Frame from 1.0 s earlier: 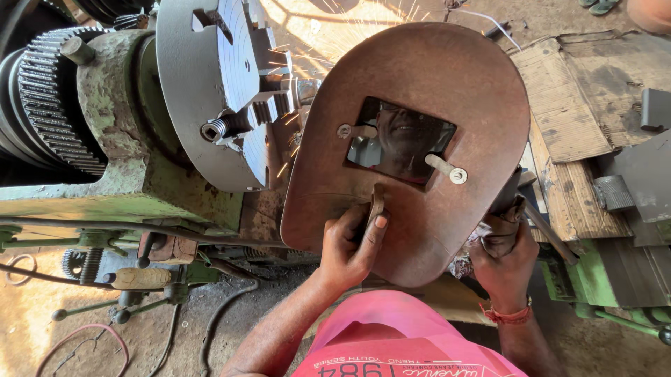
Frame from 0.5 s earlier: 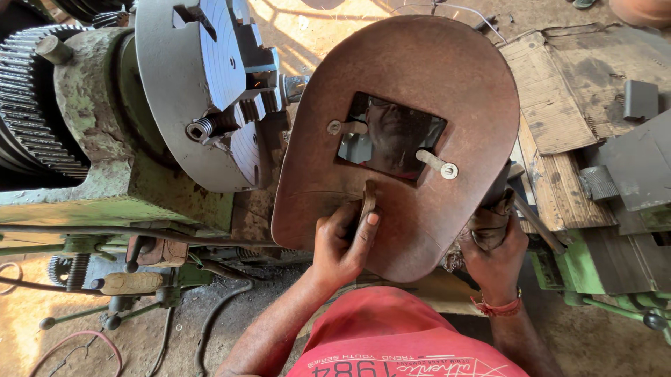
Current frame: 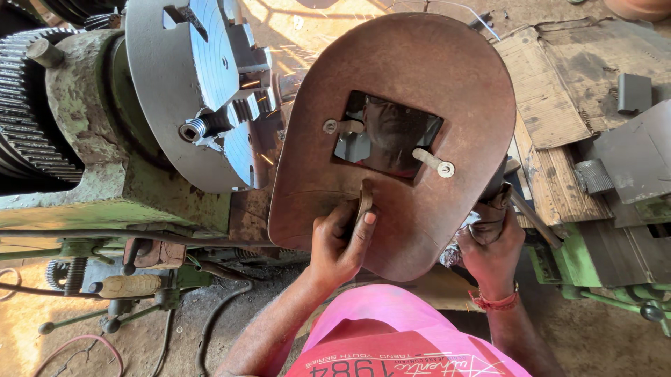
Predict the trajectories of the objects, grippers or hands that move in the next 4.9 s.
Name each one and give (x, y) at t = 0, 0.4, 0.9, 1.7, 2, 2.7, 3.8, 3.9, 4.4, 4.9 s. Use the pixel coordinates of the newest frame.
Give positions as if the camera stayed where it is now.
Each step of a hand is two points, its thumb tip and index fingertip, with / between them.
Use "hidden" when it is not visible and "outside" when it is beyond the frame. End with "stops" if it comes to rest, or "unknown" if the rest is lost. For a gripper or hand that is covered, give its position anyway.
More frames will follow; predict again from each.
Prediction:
right hand: (463, 222)/(478, 203) (464, 224)/(478, 203) (464, 223)/(481, 203) (463, 223)/(480, 202) (463, 221)/(478, 202) (459, 218)/(477, 202) stops

